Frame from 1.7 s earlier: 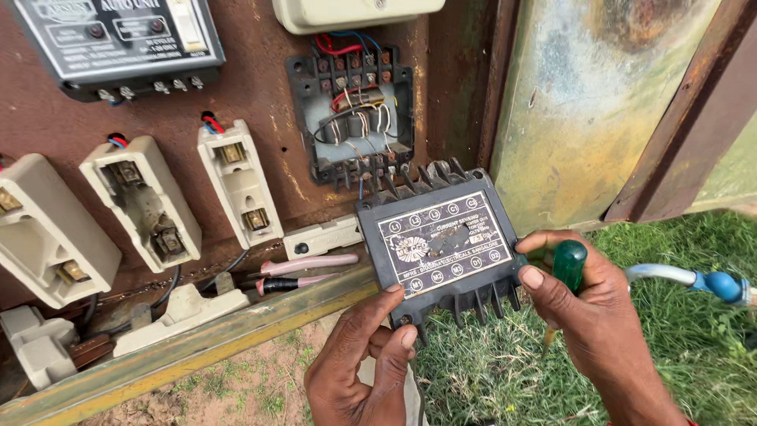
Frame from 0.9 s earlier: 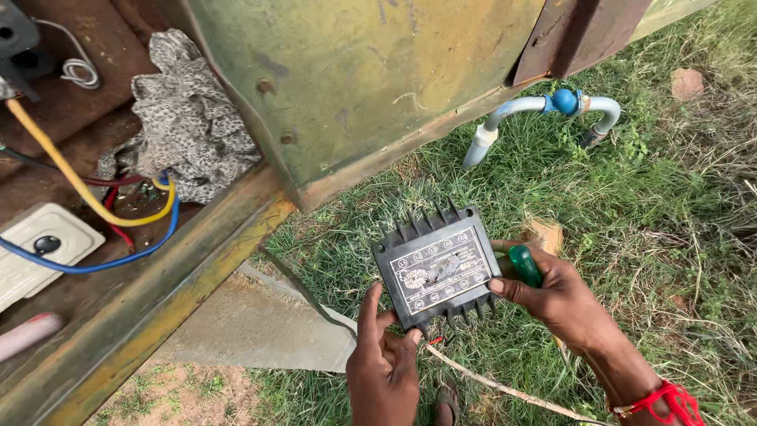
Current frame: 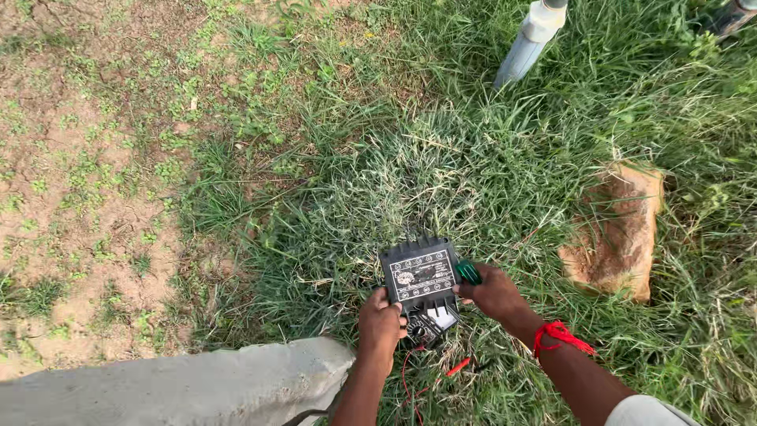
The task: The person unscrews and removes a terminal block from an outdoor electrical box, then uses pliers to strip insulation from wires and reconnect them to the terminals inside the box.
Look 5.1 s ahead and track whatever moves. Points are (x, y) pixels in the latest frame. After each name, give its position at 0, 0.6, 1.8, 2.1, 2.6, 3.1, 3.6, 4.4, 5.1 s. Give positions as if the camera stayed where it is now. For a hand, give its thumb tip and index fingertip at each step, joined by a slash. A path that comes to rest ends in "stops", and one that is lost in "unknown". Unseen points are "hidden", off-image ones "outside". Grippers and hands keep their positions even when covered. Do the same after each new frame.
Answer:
green-handled screwdriver: (470, 273) (461, 267) (318, 267) hidden outside hidden hidden hidden hidden
left hand: (398, 306)/(398, 291) (412, 302)/(398, 279) (237, 333)/(193, 286) unknown
right hand: (455, 289)/(460, 276) (452, 280)/(459, 260) unknown

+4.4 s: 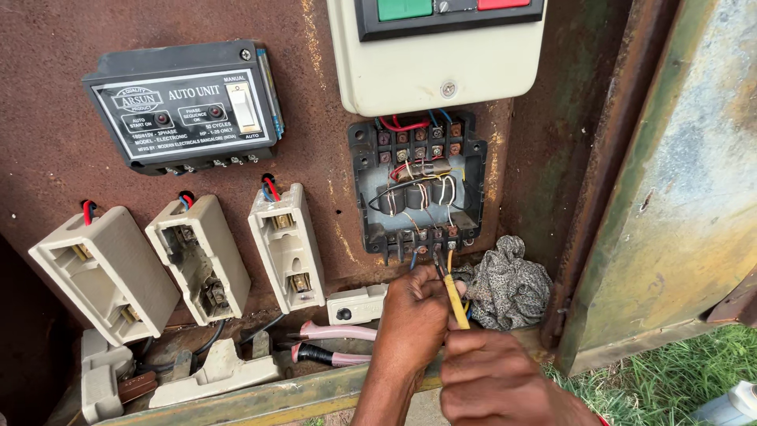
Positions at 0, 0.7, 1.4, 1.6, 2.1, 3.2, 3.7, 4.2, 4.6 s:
green-handled screwdriver: (461, 317) (501, 328) (502, 333) (498, 333) (495, 328) (517, 322) (513, 322) (663, 376) (460, 292)
bunch of blue, yellow and green wires: (455, 296) (455, 299) (456, 300) (456, 301) (447, 295) (455, 300) (450, 290) (453, 291) (445, 278)
left hand: (455, 290)/(457, 279) (449, 293)/(451, 286) (451, 292)/(450, 287) (448, 292)/(451, 287) (451, 296)/(447, 286) (439, 292)/(444, 271) (447, 291)/(447, 294) (442, 293)/(448, 286) (432, 281)/(441, 262)
right hand: outside/(511, 411) (524, 374)/(537, 345) (537, 404)/(531, 350) (530, 408)/(529, 355) (513, 395)/(531, 356) (539, 387)/(563, 327) (547, 383)/(549, 335) (688, 345)/(727, 318) (451, 301)/(456, 290)

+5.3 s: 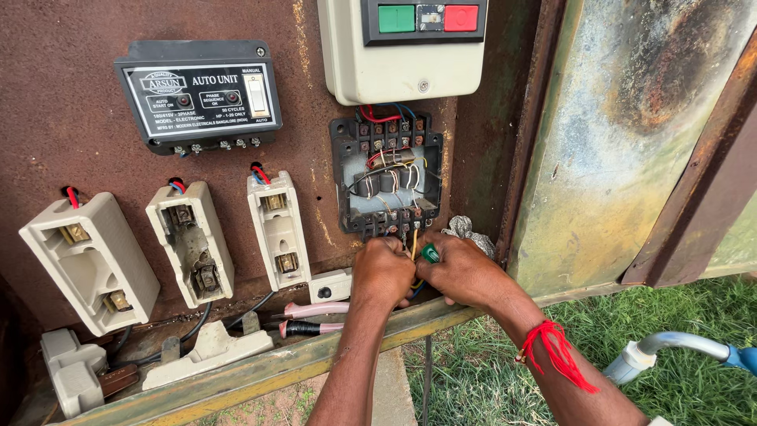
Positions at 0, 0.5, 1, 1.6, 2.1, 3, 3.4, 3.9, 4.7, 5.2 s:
green-handled screwdriver: (431, 254) (439, 256) (461, 273) (506, 276) (519, 281) (483, 264) (462, 254) (463, 255) (444, 288) (438, 286)
bunch of blue, yellow and green wires: (415, 266) (421, 273) (416, 269) (411, 274) (409, 268) (404, 260) (408, 255) (406, 258) (397, 262) (407, 266)
grey patterned rag: (468, 234) (468, 234) (468, 234) (468, 234) (451, 229) (464, 223) (433, 252) stops
left hand: (403, 260)/(413, 262) (410, 268)/(410, 273) (395, 260)/(402, 257) (399, 253)/(405, 266) (403, 247)/(409, 260) (396, 239)/(396, 258) (401, 258)/(402, 280) (389, 256)/(399, 278) (395, 260)/(395, 282) (400, 263)/(403, 288)
right hand: (418, 267)/(419, 254) (429, 271)/(427, 260) (451, 282)/(449, 247) (457, 244)/(460, 230) (441, 267)/(440, 263) (434, 257)/(430, 233) (428, 222)/(433, 217) (437, 248)/(449, 234) (448, 291)/(462, 286) (430, 310)/(440, 297)

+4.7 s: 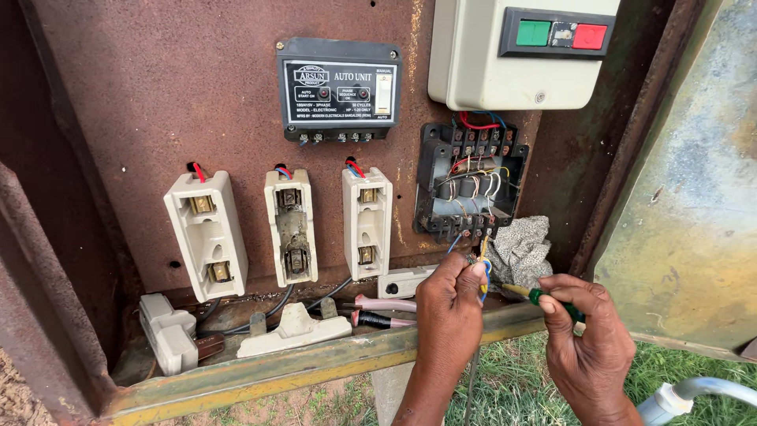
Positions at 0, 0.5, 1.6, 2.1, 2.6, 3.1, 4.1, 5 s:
green-handled screwdriver: (538, 297) (520, 296) stops
pliers with pink and black handles: (394, 314) (394, 314) (366, 313) (365, 308) (373, 312) (367, 317) (602, 242) (537, 393)
bunch of blue, yellow and green wires: (483, 267) (492, 273) (476, 276) (475, 265) (483, 278) (487, 282) (501, 281) (494, 274)
left hand: (481, 265)/(478, 287) (485, 269)/(486, 294) (521, 343)/(505, 315) (517, 336)/(509, 321) (528, 338)/(510, 318) (537, 341)/(513, 319) (490, 298)/(496, 292) (453, 260)/(466, 269)
right hand: (541, 300)/(558, 297) (511, 319)/(522, 307) (375, 331)/(388, 322) (377, 331)/(378, 317) (387, 330)/(376, 318) (392, 333)/(373, 323) (659, 283)/(622, 270) outside

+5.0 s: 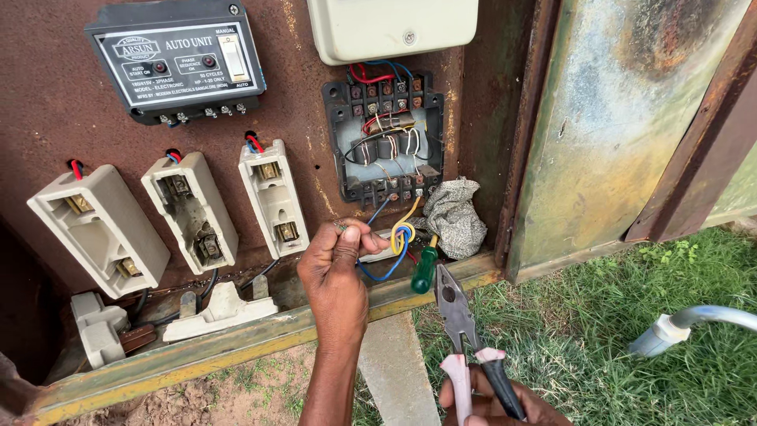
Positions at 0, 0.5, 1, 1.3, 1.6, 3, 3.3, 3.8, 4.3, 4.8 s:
pliers with pink and black handles: (470, 346) (490, 327) (497, 313) (483, 225) (467, 202) (460, 221) (463, 207) (466, 196) (463, 206) (459, 210)
bunch of blue, yellow and green wires: (400, 238) (402, 236) (414, 233) (416, 225) (413, 215) (424, 230) (424, 230) (426, 230) stops
left hand: (355, 228)/(370, 235) (353, 231)/(367, 234) (389, 256)/(400, 252) (423, 251)/(436, 232) (417, 248)/(420, 213) (417, 228)/(430, 220) stops
right hand: (470, 416)/(450, 397) (479, 383)/(472, 336) (477, 353)/(480, 319) (449, 280)/(445, 255) (439, 242)/(440, 226) (446, 245)/(457, 236) (446, 244)/(461, 235) (445, 233)/(458, 222) (447, 243)/(459, 229) (442, 243)/(456, 232)

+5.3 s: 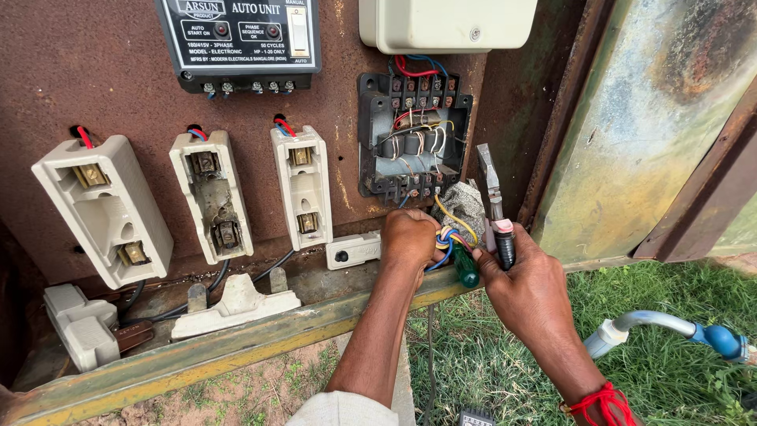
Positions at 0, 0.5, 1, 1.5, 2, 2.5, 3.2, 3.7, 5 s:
pliers with pink and black handles: (498, 217) (480, 213) (475, 212) (475, 207) (469, 207) (476, 199) (471, 205) (474, 191) (492, 199)
left hand: (426, 228)/(439, 227) (427, 229)/(440, 228) (429, 230)/(447, 229) (431, 231)/(448, 226) (429, 230)/(446, 224) (430, 230)/(448, 227) (434, 233)/(454, 224) (434, 229)/(443, 226) (443, 245)/(425, 249)
right hand: (476, 251)/(492, 245) (466, 247)/(476, 233) (465, 248)/(473, 229) (462, 244)/(472, 223) (463, 244)/(469, 224) (469, 241)/(477, 220) (466, 244)/(473, 222) (472, 235)/(481, 202) (479, 233)/(488, 231)

